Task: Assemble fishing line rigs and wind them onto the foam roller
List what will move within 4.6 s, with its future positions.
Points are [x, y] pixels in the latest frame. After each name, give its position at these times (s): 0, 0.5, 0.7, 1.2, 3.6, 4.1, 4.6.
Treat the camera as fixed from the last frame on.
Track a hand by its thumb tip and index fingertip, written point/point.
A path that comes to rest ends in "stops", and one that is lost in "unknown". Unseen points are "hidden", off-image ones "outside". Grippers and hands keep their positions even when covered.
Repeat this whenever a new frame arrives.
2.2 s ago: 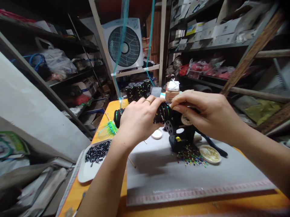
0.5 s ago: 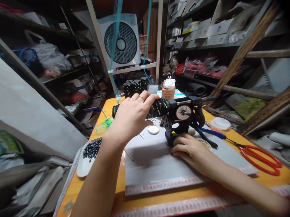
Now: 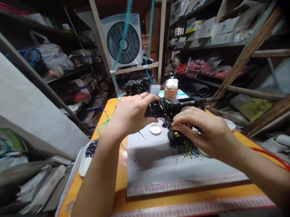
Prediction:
small black ring nut: hidden hidden hidden hidden [109, 110] [107, 115] [108, 151]
tiny rig bead: [172, 127] [163, 102] [161, 104] [161, 109] hidden hidden hidden
left hand: [154, 118]/[156, 101] [156, 117]/[157, 100] [156, 117]/[157, 101] [154, 117]/[155, 101] [107, 105]/[114, 106] [103, 107]/[109, 111] [116, 156]/[114, 144]
right hand: [178, 127]/[176, 129] [166, 103]/[165, 104] [165, 104]/[164, 105] [164, 108]/[163, 109] unknown

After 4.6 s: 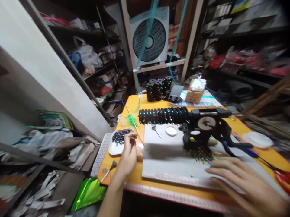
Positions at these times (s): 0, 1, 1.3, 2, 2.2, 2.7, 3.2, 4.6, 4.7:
black foam roller wound with colorful rigs: [163, 116] [159, 116] [158, 115] [158, 116] [158, 116] [158, 116] [156, 116] [90, 117] [94, 114]
small black ring nut: [133, 142] [157, 159] stops
left hand: [137, 146]/[136, 137] [135, 121]/[136, 115] stops
right hand: [220, 179]/[210, 176] [178, 122]/[177, 105] [174, 132]/[167, 111] [181, 127]/[172, 105] [172, 121]/[167, 101] [170, 127]/[163, 106] [161, 125]/[153, 120] [109, 125]/[106, 112] [110, 124]/[109, 111]

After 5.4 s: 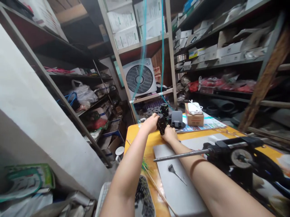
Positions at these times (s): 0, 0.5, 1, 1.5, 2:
left hand: [160, 123]/[161, 117] [162, 123]/[163, 114] outside outside unknown
right hand: [161, 130]/[164, 127] [162, 126]/[166, 125] [156, 142]/[158, 137] unknown

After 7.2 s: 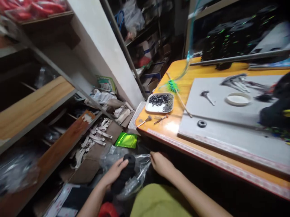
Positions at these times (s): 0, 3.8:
clear plastic bag: [127, 173] [124, 165]
long stack of empty black foam spools: [124, 173] [241, 62]
left hand: [129, 160]/[132, 165] [155, 168]/[158, 167]
right hand: [148, 162]/[149, 159] [144, 160]/[144, 157]

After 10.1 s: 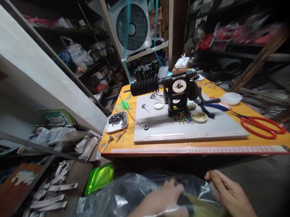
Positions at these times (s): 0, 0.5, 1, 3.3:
short stack of empty black foam spools: [184, 201] [153, 195] [97, 185] [120, 94]

